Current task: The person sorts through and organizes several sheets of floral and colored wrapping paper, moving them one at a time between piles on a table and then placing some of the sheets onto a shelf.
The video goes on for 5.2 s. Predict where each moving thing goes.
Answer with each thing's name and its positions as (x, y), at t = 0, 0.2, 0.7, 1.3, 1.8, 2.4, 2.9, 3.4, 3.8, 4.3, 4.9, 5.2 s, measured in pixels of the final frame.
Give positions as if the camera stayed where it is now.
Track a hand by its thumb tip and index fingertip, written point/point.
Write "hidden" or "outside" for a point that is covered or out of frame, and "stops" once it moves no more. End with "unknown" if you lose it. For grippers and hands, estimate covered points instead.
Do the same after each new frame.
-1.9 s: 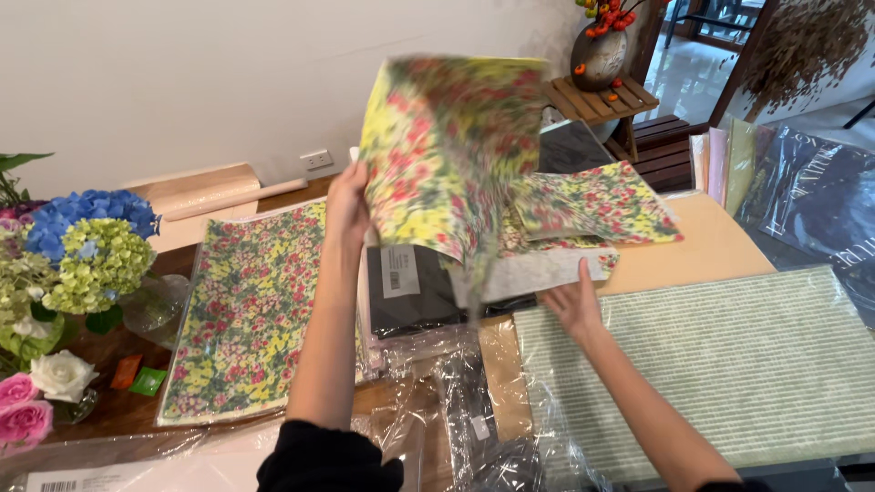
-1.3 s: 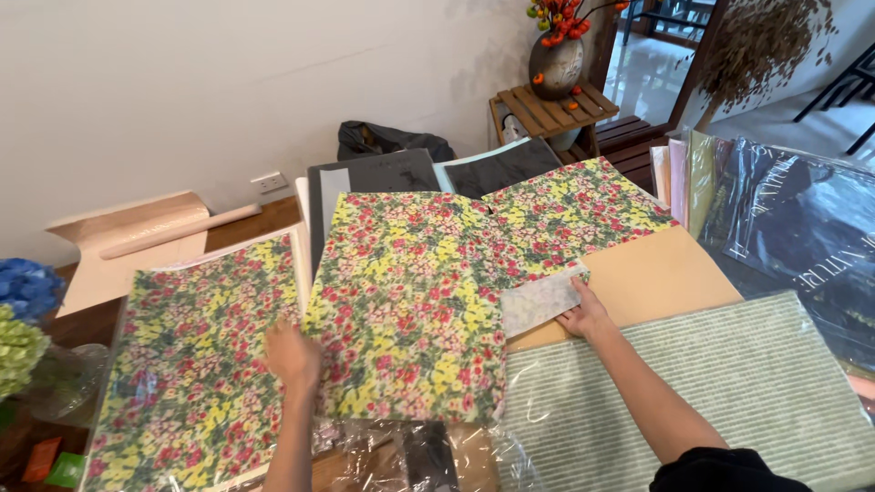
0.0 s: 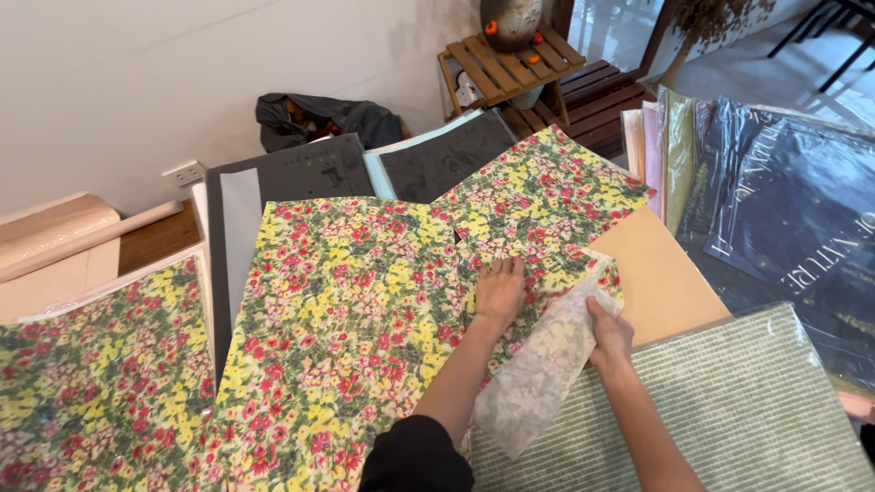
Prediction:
large floral wrapping paper sheet: (342, 342) (342, 342) (342, 342) (359, 410) outside outside outside (320, 491) outside (398, 465) (483, 440) (489, 452)
floral paper scrap with white backing: (544, 348) (551, 350) (575, 428) (658, 431) hidden hidden hidden hidden hidden hidden hidden hidden
smaller floral wrapping paper sheet: (544, 195) (549, 199) (601, 280) (659, 239) hidden hidden hidden hidden hidden hidden hidden hidden
floral paper pack in clear plastic sleeve: (103, 390) (103, 390) (103, 390) (103, 390) (103, 390) (103, 390) (103, 390) (103, 390) (103, 390) (103, 390) (129, 411) (125, 413)
left hand: (526, 292)/(525, 265) (526, 276)/(525, 266) (612, 414)/(615, 391) (248, 452)/(208, 438) outside outside outside outside outside/(311, 474) outside outside outside
right hand: (583, 291)/(598, 308) (593, 285)/(604, 302) (636, 312)/(631, 306) (684, 260)/(680, 246) (217, 491)/(248, 396) (470, 467)/(507, 436) (451, 442)/(461, 446) (446, 419)/(464, 426) (428, 437)/(399, 407) (448, 416)/(483, 425) (526, 417)/(539, 393) (528, 424)/(528, 415)

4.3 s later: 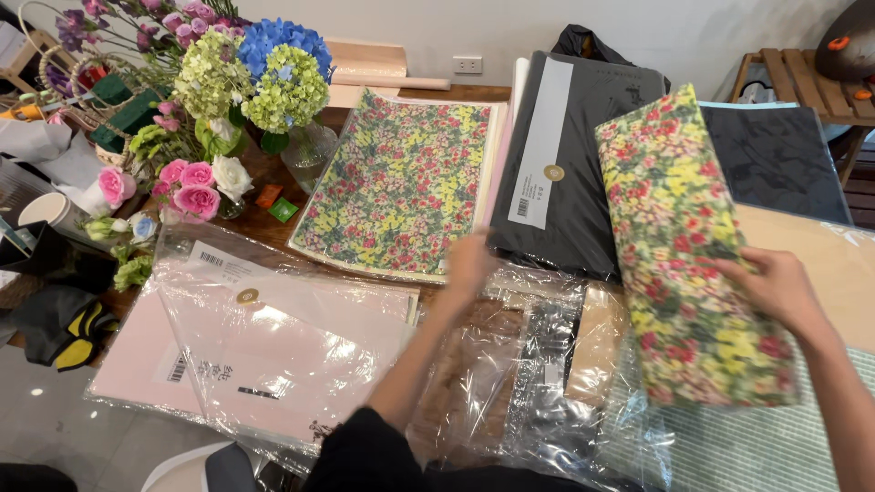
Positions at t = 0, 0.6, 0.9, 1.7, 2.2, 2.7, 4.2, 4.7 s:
large floral wrapping paper sheet: (688, 253) (726, 300) (729, 306) (794, 354) (807, 360) (803, 351) (826, 345) (826, 345)
floral paper pack in clear plastic sleeve: (399, 184) (398, 184) (398, 183) (557, 42) (600, 213) (606, 216) (562, 186) (587, 197)
left hand: (486, 272)/(497, 237) (468, 280)/(454, 250) (456, 257)/(450, 260) outside (483, 229)/(482, 214) (495, 242)/(482, 226) (706, 251)/(706, 253) (621, 328)/(639, 314)
right hand: (712, 265)/(737, 286) (763, 314)/(776, 311) (762, 319)/(759, 318) (832, 372)/(860, 377) (849, 390)/outside (838, 374)/outside (718, 267)/(691, 257) (645, 324)/(659, 296)

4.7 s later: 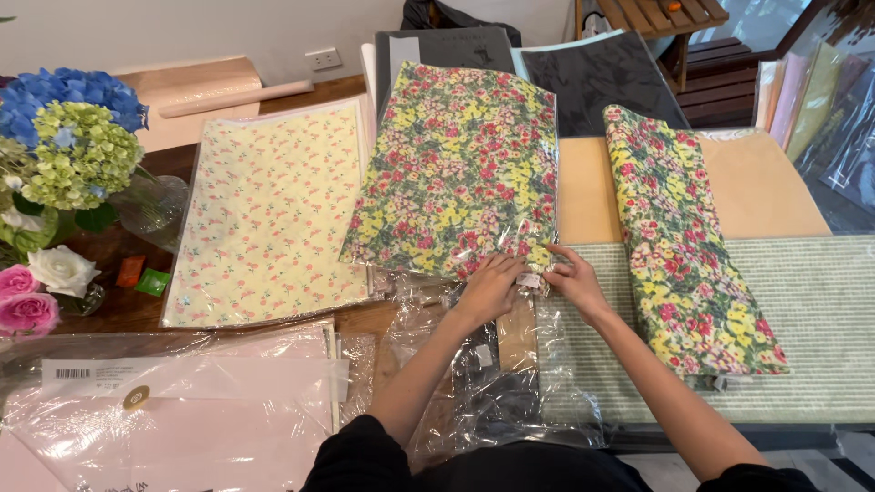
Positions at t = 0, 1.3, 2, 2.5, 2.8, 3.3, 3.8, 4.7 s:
floral paper pack in clear plastic sleeve: (462, 171) (443, 179) (380, 266) (403, 227) (406, 218) (404, 223) outside (445, 166)
left hand: (521, 291)/(533, 273) (412, 238)/(420, 252) (280, 333)/(280, 342) (280, 237)/(260, 225) (295, 210)/(258, 181) (419, 311)/(434, 252) (361, 76)/(300, 12) (542, 236)/(546, 234)
right hand: (544, 278)/(548, 247) (481, 279)/(484, 271) (534, 211)/(535, 211) (543, 258)/(555, 256) (519, 274)/(529, 279) (490, 264)/(496, 263) outside (442, 258)/(442, 264)

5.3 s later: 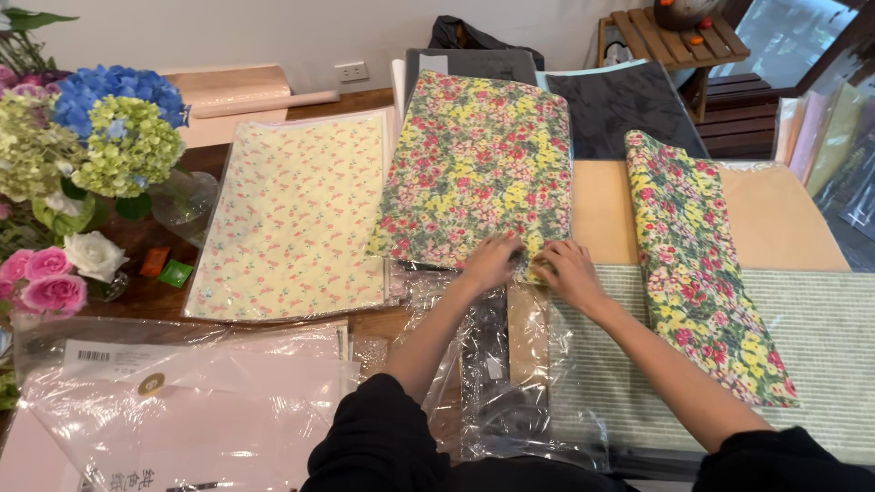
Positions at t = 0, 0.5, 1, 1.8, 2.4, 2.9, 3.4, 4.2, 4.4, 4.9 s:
left hand: (519, 272)/(536, 250) (522, 290)/(538, 241) (564, 266)/(559, 225) (560, 265)/(565, 234) (518, 275)/(535, 241) (506, 272)/(520, 243) (494, 267)/(508, 233) (469, 288)/(489, 258) (445, 274)/(467, 238) (439, 282)/(462, 244)
right hand: (528, 275)/(530, 265) (520, 268)/(526, 268) (538, 234)/(543, 237) (552, 252)/(537, 213) (517, 257)/(508, 225) (504, 274)/(505, 237) (489, 257)/(508, 221) (492, 247)/(520, 206) (493, 242)/(521, 204) (493, 240)/(522, 202)

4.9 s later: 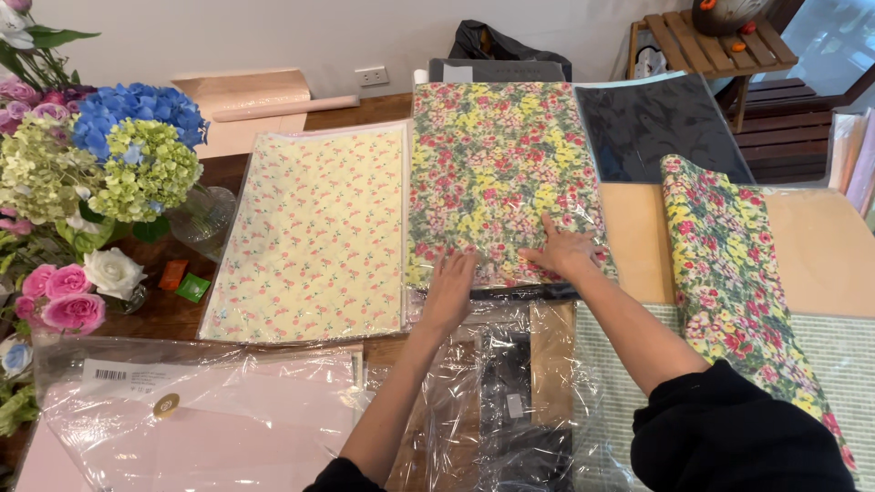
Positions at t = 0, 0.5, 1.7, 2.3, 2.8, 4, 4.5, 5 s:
large floral wrapping paper sheet: (731, 287) (731, 287) (731, 287) (731, 287) (731, 287) (734, 347) (795, 340) (709, 355)
floral paper pack in clear plastic sleeve: (506, 184) (504, 185) (508, 175) (516, 168) (525, 159) (538, 177) (534, 171) (508, 173)
left hand: (459, 299)/(484, 263) (450, 310)/(481, 274) (449, 309)/(459, 294) (482, 277)/(489, 269) (511, 248)/(513, 236) (743, 388)/(709, 374) (502, 231)/(514, 225) (475, 247)/(487, 237)
right hand: (516, 258)/(547, 219) (518, 252)/(546, 217) (523, 243)/(550, 207) (540, 270)/(538, 257) (572, 244)/(573, 244) (787, 362)/(768, 369) (817, 392)/(839, 350) (772, 428)/(759, 396)

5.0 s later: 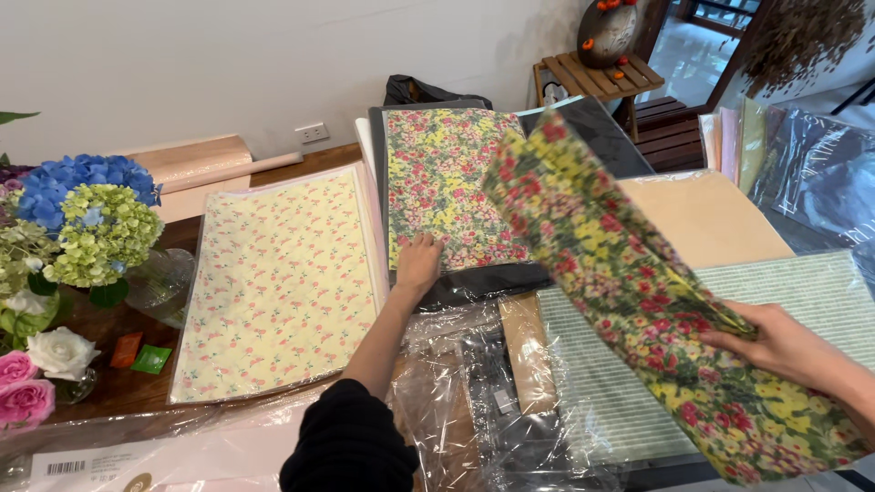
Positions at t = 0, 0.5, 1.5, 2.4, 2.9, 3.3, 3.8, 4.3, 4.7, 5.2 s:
large floral wrapping paper sheet: (649, 307) (626, 362) (511, 287) (494, 281) (497, 290) (486, 291) (484, 300) (483, 297) (484, 280) (467, 271)
left hand: (437, 258)/(445, 247) (461, 199)/(450, 210) (464, 241)/(456, 227) (505, 242)/(476, 210) (474, 250)/(478, 221) (418, 275)/(418, 246) (403, 291)/(401, 275) (449, 268)/(449, 232) (431, 219)/(405, 202) (557, 207)/(544, 182)
right hand: (708, 350)/(693, 328) (671, 392)/(657, 348) (502, 271)/(505, 231) (492, 243)/(496, 239) (509, 248)/(509, 225) (552, 289)/(544, 239) (542, 288)/(555, 242) (547, 276)/(565, 229) (547, 278)/(564, 238) (537, 279)/(547, 234)

